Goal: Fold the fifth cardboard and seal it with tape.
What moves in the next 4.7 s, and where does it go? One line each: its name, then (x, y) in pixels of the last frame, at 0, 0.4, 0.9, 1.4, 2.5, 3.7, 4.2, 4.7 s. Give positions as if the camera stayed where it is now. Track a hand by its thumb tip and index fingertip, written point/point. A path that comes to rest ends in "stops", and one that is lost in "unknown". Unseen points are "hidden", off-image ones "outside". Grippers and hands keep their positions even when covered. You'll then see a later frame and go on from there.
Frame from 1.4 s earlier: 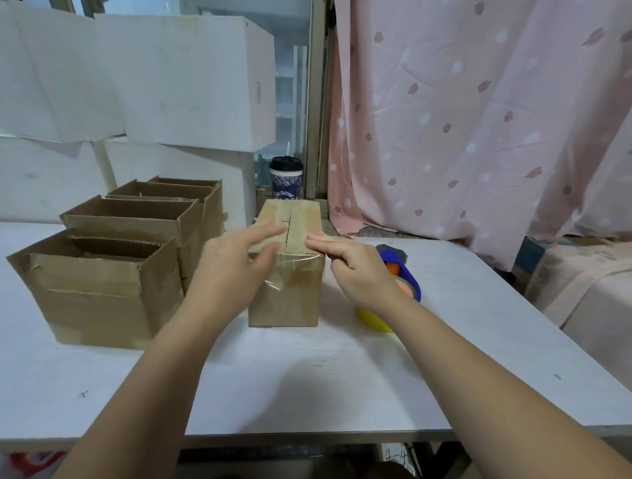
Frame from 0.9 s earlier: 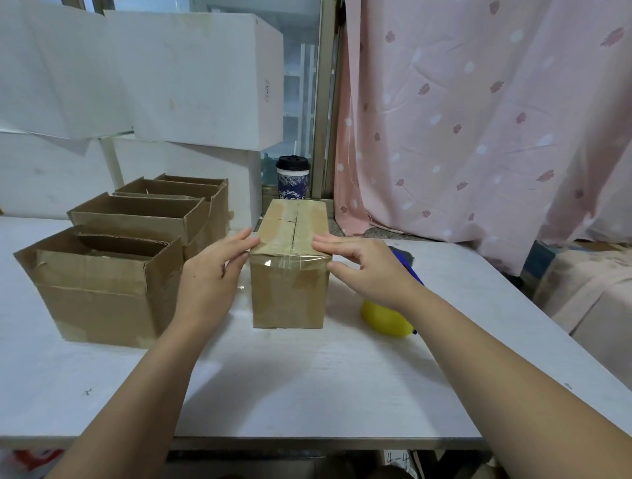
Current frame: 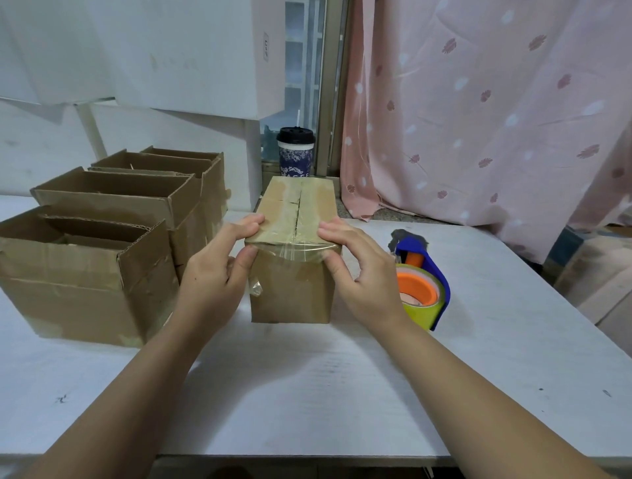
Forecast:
taped brown cardboard box: (293, 251) (294, 250) (296, 252) (296, 251) (294, 251) (292, 253) (295, 261) (308, 198)
left hand: (251, 246)/(259, 229) (252, 246)/(263, 216) (267, 233)/(268, 217) (269, 249)/(261, 210) (266, 245)/(270, 225) (292, 259)/(265, 228) (269, 234)/(269, 243) (218, 272)/(225, 247)
right hand: (328, 249)/(321, 231) (319, 256)/(317, 233) (316, 249)/(321, 237) (318, 249)/(323, 237) (310, 242)/(301, 229) (312, 244)/(305, 228) (343, 224)/(307, 255) (356, 231)/(338, 221)

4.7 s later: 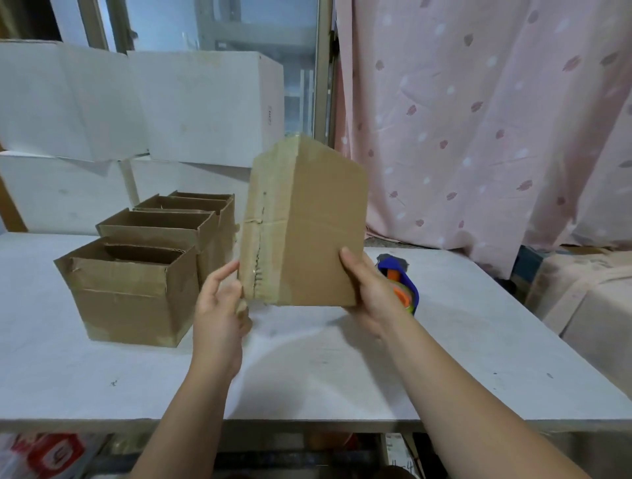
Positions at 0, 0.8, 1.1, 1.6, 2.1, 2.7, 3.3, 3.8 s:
taped brown cardboard box: (302, 225) (297, 285) (300, 284) (302, 290) (303, 281) (306, 270) (287, 252) (279, 228)
left hand: (237, 281)/(242, 261) (243, 224)/(263, 230) (265, 221)/(280, 238) (285, 260)/(295, 273) (269, 252)/(258, 246) (250, 253)/(218, 252) (264, 278)/(222, 257) (255, 265)/(222, 243)
right hand: (337, 247)/(326, 242) (310, 213)/(324, 249) (341, 216)/(340, 236) (318, 268)/(323, 262) (342, 251)/(334, 257) (390, 195)/(371, 200) (306, 293)/(351, 252) (299, 276)/(330, 235)

